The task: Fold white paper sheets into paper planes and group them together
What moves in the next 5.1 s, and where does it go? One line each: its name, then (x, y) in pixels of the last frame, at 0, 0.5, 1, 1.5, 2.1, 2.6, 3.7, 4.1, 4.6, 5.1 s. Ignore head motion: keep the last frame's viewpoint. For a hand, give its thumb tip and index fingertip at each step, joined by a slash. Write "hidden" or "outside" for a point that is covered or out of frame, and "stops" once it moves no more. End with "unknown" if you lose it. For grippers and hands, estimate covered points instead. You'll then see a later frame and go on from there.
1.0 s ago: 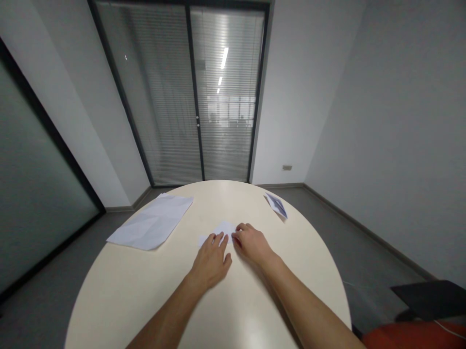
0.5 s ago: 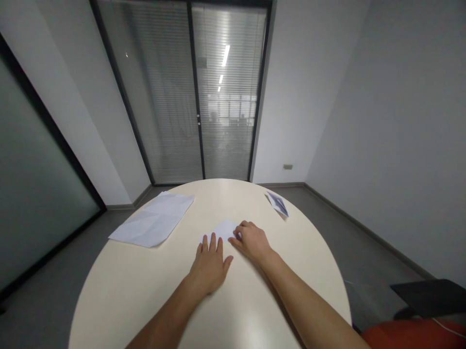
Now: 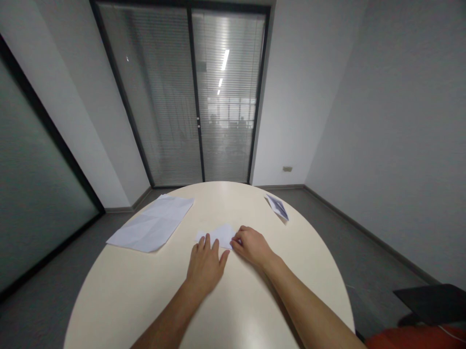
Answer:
left hand: (225, 251)/(217, 241) (219, 246)/(221, 238) (230, 253)/(224, 242) (221, 249)/(225, 240) (213, 247)/(221, 242) (214, 239)/(220, 238) (204, 236)/(204, 232) (205, 237)/(207, 233) (206, 239)/(209, 236) (209, 243)/(211, 241)
right hand: (233, 242)/(235, 246) (234, 241)/(230, 231) (233, 230)/(229, 230) (238, 227)/(230, 231) (238, 241)/(232, 238) (237, 235)/(232, 235) (245, 229)/(245, 220) (245, 230)/(244, 230) (247, 233)/(246, 235) (245, 237)/(247, 242)

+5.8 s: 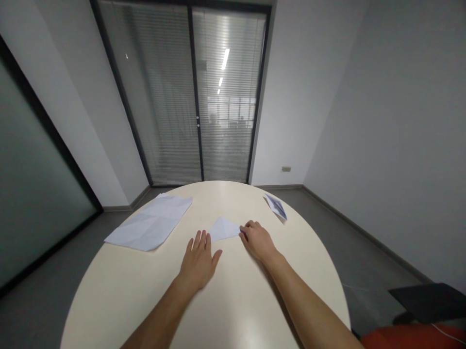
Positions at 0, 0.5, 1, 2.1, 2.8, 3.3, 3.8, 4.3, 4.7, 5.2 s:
left hand: (218, 250)/(211, 236) (217, 249)/(211, 237) (211, 245)/(210, 243) (203, 242)/(205, 246) (204, 241)/(208, 241) stops
right hand: (241, 233)/(241, 234) (242, 233)/(246, 238) (242, 233)/(247, 236) (244, 232)/(244, 234) (243, 234)/(242, 234) (245, 234)/(246, 237) (247, 233)/(250, 238) (247, 237)/(251, 238) (240, 235)/(244, 237) (241, 235)/(244, 237)

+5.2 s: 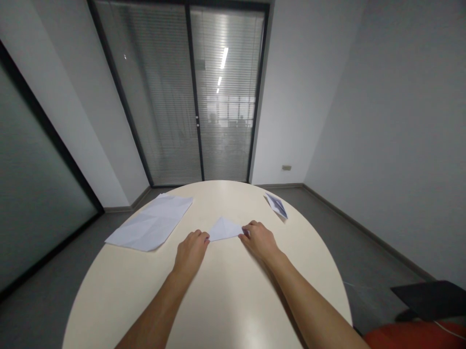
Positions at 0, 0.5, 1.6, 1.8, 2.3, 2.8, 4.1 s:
small folded white paper: (224, 230) (223, 230) (225, 229) (225, 230) (225, 232) (225, 235) (226, 242)
left hand: (207, 241)/(209, 239) (208, 239)/(209, 238) (207, 237)/(208, 239) (206, 237)/(209, 238) (207, 238)/(210, 233) (215, 242)/(209, 219) (222, 249)/(225, 247)
right hand: (242, 235)/(245, 237) (242, 230)/(241, 233) (248, 228)/(241, 224) (249, 228)/(240, 223) (246, 223)/(237, 218) (238, 226)/(232, 222) (228, 253)/(224, 234)

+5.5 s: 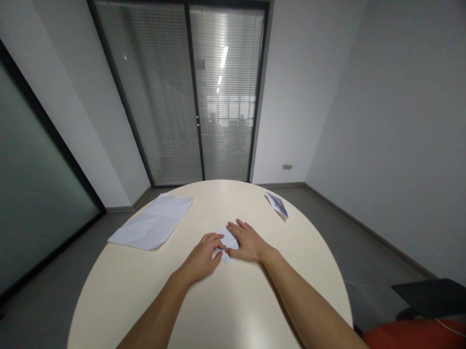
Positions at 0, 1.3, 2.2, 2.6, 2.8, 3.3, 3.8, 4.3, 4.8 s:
left hand: (219, 252)/(226, 251) (220, 251)/(227, 236) (217, 247)/(218, 234) (218, 246)/(224, 236) (221, 250)/(227, 246) (221, 249)/(226, 245) (222, 252)/(226, 246) (222, 247)/(224, 247) (218, 242)/(220, 244)
right hand: (227, 253)/(227, 227) (229, 263)/(222, 231) (230, 246)/(232, 228) (233, 242)/(235, 225) (232, 242)/(234, 226) (226, 257)/(229, 226) (228, 262)/(228, 229) (234, 252)/(235, 246) (236, 247)/(234, 242)

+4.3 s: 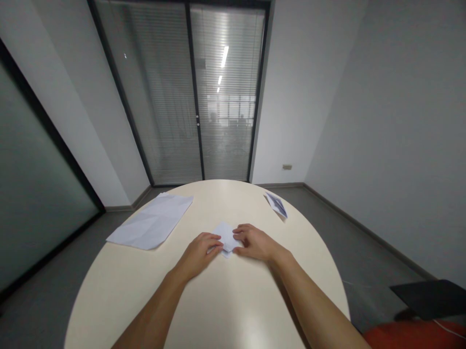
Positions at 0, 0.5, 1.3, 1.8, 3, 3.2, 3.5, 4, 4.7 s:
small folded white paper: (226, 239) (226, 240) (226, 243) (226, 243) (226, 240) (226, 242) (225, 242) (225, 244) (225, 254)
left hand: (222, 247)/(224, 246) (217, 241)/(220, 244) (214, 239)/(217, 240) (213, 238)/(217, 236) (211, 240)/(217, 230) (211, 241)/(218, 234) (211, 242)/(220, 238) (213, 241)/(222, 238) (220, 245)/(222, 247)
right hand: (234, 252)/(234, 246) (236, 247)/(234, 242) (236, 236)/(237, 241) (236, 234)/(236, 239) (238, 233)/(231, 228) (238, 235)/(228, 229) (239, 236)/(229, 234) (232, 241)/(223, 238) (231, 246)/(225, 241)

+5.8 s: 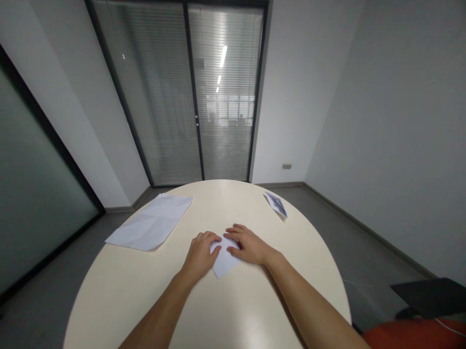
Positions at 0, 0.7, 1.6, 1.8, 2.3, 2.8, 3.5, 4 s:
left hand: (218, 247)/(221, 242) (220, 249)/(223, 243) (217, 248)/(221, 242) (215, 247)/(221, 241) (212, 248)/(221, 241) (211, 247)/(222, 242) (209, 247)/(221, 242) (204, 250)/(221, 241)

